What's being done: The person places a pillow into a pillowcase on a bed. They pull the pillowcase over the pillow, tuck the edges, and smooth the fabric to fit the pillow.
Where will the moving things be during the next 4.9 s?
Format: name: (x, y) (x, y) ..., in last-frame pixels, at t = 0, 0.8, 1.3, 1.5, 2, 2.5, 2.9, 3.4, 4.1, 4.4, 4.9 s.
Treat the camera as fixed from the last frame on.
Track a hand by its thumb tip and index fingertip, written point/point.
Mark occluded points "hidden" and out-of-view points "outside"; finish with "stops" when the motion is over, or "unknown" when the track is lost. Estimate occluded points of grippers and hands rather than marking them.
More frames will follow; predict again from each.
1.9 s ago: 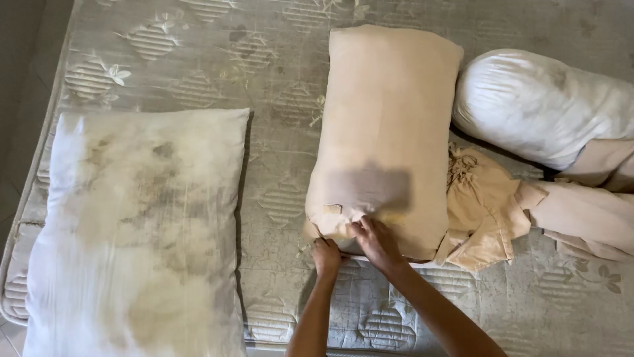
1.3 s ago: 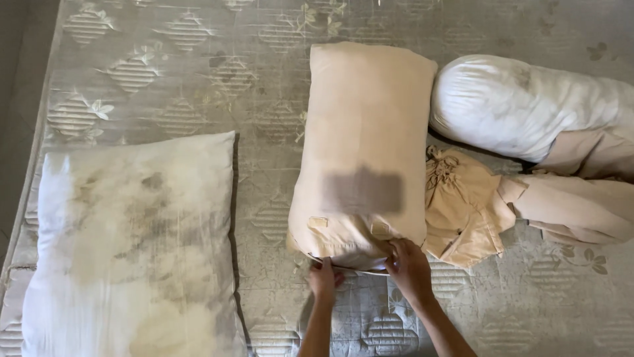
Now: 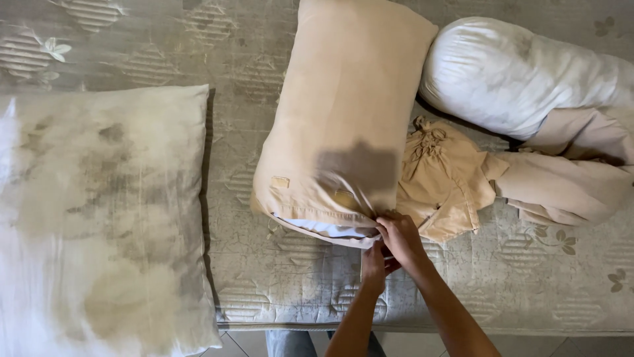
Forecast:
pillow in peach pillowcase: (342, 119) (334, 116) (337, 112) (348, 110) (357, 114) (306, 148) (311, 147) (310, 146) (285, 131) (282, 132) (279, 134)
left hand: (377, 241)/(393, 244) (323, 227)/(335, 233) (247, 199)/(253, 201) (257, 212)/(262, 213) (300, 208)/(311, 220) (237, 270)/(245, 270) (290, 255)/(282, 261) (269, 267)/(284, 257) (306, 232)/(321, 225) (301, 231)/(306, 223) (312, 243)/(320, 234)
right hand: (379, 226)/(378, 222) (387, 228)/(387, 221) (321, 215)/(316, 214) (341, 212)/(339, 211) (440, 196)/(430, 193) (299, 245)/(296, 242) (353, 227)/(360, 223) (399, 239)/(397, 237) (382, 217)/(378, 216) (381, 220)/(376, 221) (368, 218)/(364, 212)

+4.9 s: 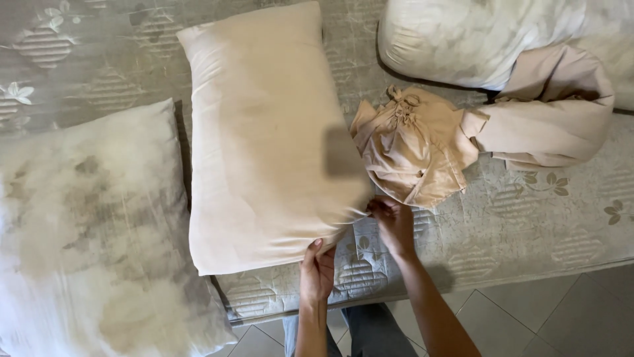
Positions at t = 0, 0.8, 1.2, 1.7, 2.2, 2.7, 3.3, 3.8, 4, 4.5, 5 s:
pillow in peach pillowcase: (269, 139) (258, 124) (277, 123) (256, 165) (236, 151) (256, 148) (270, 146) (254, 168) (250, 186) (255, 233) (263, 247)
left hand: (318, 241)/(325, 230) (298, 250)/(261, 262) (300, 255)/(274, 246) (257, 254)/(231, 249) (258, 270)/(239, 265) (238, 255)/(239, 241) (279, 267)/(284, 254) (279, 226)/(272, 227) (294, 264)/(297, 254) (279, 292)/(282, 287) (283, 302)/(287, 299)
right hand: (370, 208)/(365, 203) (360, 175)/(353, 184) (252, 270)/(247, 230) (269, 225)/(251, 226) (242, 249)/(216, 235) (259, 260)/(277, 246) (306, 276)/(320, 271) (318, 276)/(323, 261) (317, 276)/(323, 267) (297, 303)/(296, 300) (296, 312)/(297, 321)

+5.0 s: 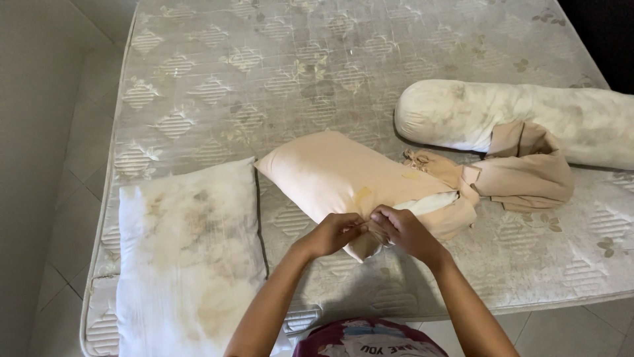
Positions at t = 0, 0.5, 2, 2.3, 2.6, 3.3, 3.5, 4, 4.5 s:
pillow in peach pillowcase: (352, 188) (345, 188) (341, 178) (330, 175) (330, 178) (328, 177) (327, 180) (337, 189) (358, 189)
left hand: (360, 232)/(362, 233) (358, 225)/(361, 225) (305, 203)/(334, 205) (306, 220)/(299, 211) (341, 209)/(309, 216) (342, 208)/(304, 210) (322, 212)/(308, 216) (317, 249)/(324, 252) (316, 268)/(318, 275)
right hand: (375, 216)/(375, 227) (369, 230)/(372, 234) (388, 196)/(386, 207) (383, 207)/(376, 206) (355, 201)/(349, 190) (361, 216)/(365, 212) (369, 191)/(364, 195) (391, 203)/(393, 216) (330, 270)/(331, 252)

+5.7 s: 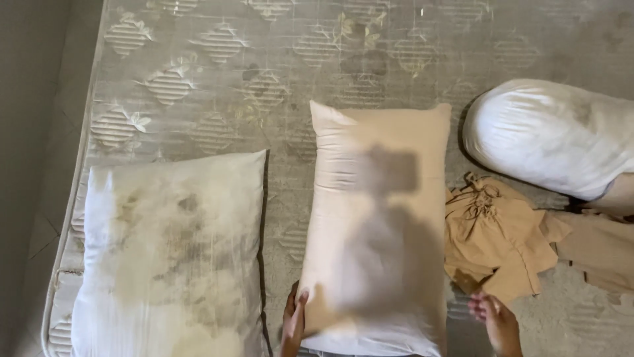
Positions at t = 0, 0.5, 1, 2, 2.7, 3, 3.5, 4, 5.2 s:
pillow in peach pillowcase: (378, 223) (394, 235) (425, 253) (448, 245) (439, 244) (437, 242) (428, 250) (432, 246) (446, 250)
left hand: (305, 293)/(298, 290) (356, 312)/(344, 320) (385, 338)/(387, 339) (386, 271)/(400, 264) (365, 241)/(373, 225) (368, 255)/(375, 236) (346, 219)/(341, 224) (357, 230)/(363, 225) (365, 248)/(372, 239)
right hand: (485, 301)/(475, 299) (467, 274)/(464, 276) (357, 241)/(351, 226) (372, 257)/(372, 257) (385, 230)/(390, 224) (385, 244)/(388, 241) (374, 267)/(372, 265) (367, 248)/(362, 230) (362, 234)/(360, 229)

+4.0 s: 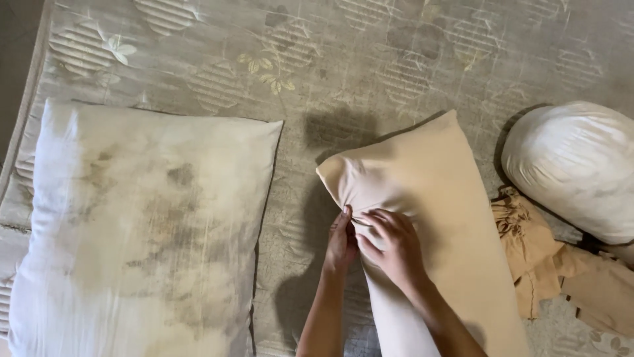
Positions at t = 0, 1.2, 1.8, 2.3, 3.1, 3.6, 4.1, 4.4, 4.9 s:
pillow in peach pillowcase: (431, 248) (441, 252) (428, 242) (430, 257) (395, 236) (394, 225) (394, 234) (389, 242) (385, 228)
left hand: (348, 210)/(355, 205) (354, 232)/(362, 222) (400, 318)/(381, 298) (410, 329)/(410, 317) (361, 295)/(348, 272) (354, 299)/(352, 280) (365, 308)/(360, 289) (363, 308)/(363, 290) (359, 335)/(350, 322)
right hand: (360, 237)/(360, 216) (352, 215)/(351, 208) (352, 232)/(371, 213) (371, 258)/(373, 254) (345, 259)/(344, 258) (337, 235)/(342, 232) (326, 203)/(327, 202) (320, 237)/(325, 239) (362, 251)/(363, 246)

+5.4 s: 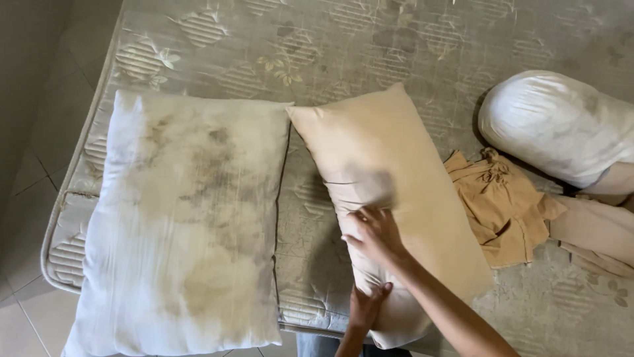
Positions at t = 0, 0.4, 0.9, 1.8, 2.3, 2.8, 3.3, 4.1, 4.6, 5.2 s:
pillow in peach pillowcase: (391, 208) (386, 204) (373, 213) (365, 212) (356, 199) (364, 212) (375, 215) (383, 201) (385, 190) (370, 213)
left hand: (390, 286)/(379, 282) (381, 281)/(373, 264) (334, 308)/(347, 296) (353, 293)/(329, 295) (364, 279)/(307, 258) (324, 310)/(336, 302) (350, 301)/(361, 293) (358, 284)/(380, 281) (351, 256)/(364, 265) (396, 235)/(388, 212)
right hand: (348, 235)/(349, 214) (352, 246)/(354, 245) (399, 249)/(401, 231) (375, 309)/(363, 293) (405, 241)/(419, 215) (366, 279)/(359, 259) (366, 344)/(376, 346) (396, 291)/(396, 290) (369, 254)/(370, 250) (402, 232)/(403, 208)

